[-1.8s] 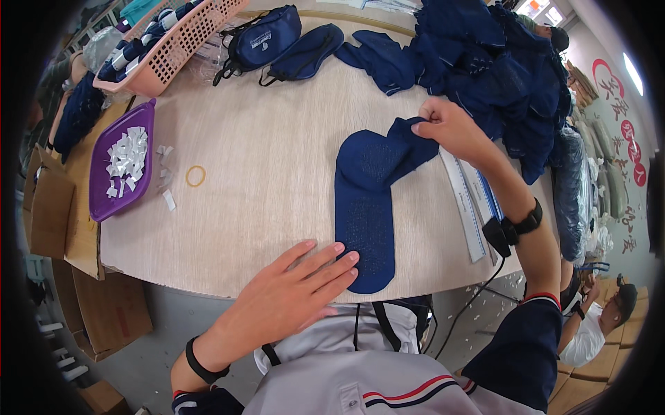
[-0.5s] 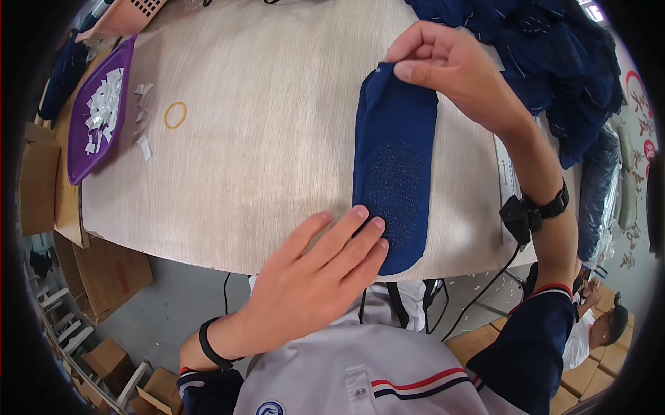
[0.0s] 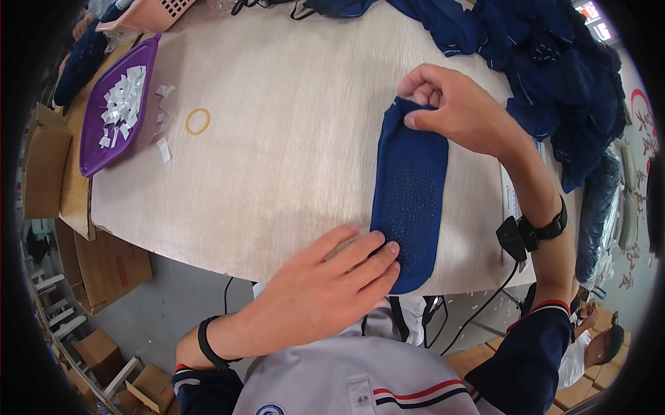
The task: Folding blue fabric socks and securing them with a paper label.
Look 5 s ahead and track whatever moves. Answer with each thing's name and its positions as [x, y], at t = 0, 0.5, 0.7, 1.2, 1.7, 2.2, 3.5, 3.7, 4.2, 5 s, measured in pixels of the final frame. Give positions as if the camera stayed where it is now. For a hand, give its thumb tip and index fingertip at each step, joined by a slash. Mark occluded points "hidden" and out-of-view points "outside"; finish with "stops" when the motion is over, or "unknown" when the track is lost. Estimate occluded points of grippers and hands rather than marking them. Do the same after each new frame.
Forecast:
blue fabric sock: [409, 192] [420, 206] [416, 205] [398, 259] [393, 257] [394, 255] [460, 225] [433, 160] [418, 147] [453, 111]
blue eye mask with black straps: [338, 6] [338, 6] [338, 6] hidden hidden hidden hidden hidden hidden [350, 12]
left hand: [371, 300]/[392, 269] [384, 263]/[411, 206] [382, 263]/[410, 199] [352, 309]/[353, 273] [335, 307]/[354, 270] [342, 304]/[353, 266] [302, 273]/[329, 260] [286, 233]/[318, 226] [299, 240]/[331, 226] [310, 237]/[334, 225]
right hand: [413, 114]/[409, 97] [441, 146]/[421, 124] [441, 138]/[420, 109] [406, 325]/[405, 330] [389, 321]/[389, 326] [395, 305]/[389, 300] [492, 203]/[483, 157] [464, 115]/[450, 96] [422, 160]/[416, 99] [396, 20]/[386, 14]

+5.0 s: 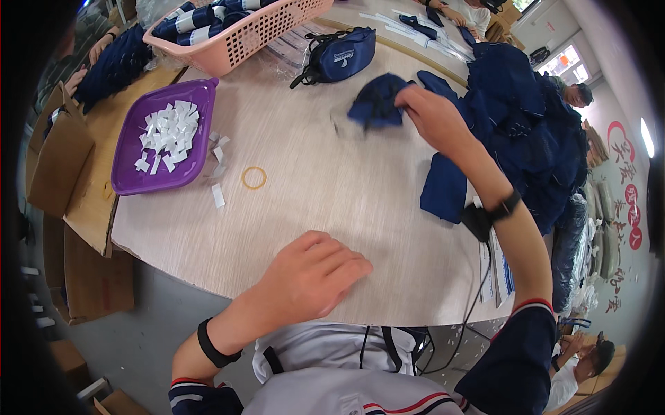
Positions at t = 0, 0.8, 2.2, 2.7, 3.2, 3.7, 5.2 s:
blue fabric sock: [445, 189] [445, 189] [445, 189] [445, 189] [445, 189] [445, 189] [404, 245]
blue eye mask with black straps: [377, 102] [368, 259] [390, 255] [391, 255] [381, 251] [383, 253] [403, 301]
left hand: [339, 279]/[363, 268] [355, 276]/[378, 222] [380, 282]/[400, 202] [369, 297]/[401, 237] [368, 312]/[400, 268] [373, 311]/[399, 267] [369, 312]/[397, 286]
right hand: [408, 109]/[402, 104] [381, 267]/[377, 263] [406, 313]/[403, 313] [391, 232]/[405, 226] [416, 238]/[410, 230] [420, 247]/[415, 239] [415, 228]/[405, 206]

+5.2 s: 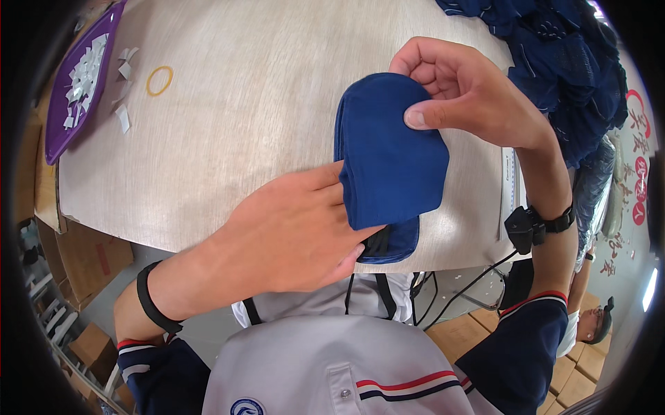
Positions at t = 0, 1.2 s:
left hand: [341, 250]/[383, 212] [378, 260]/[421, 180]
right hand: [409, 122]/[392, 88] [421, 119]/[406, 91]

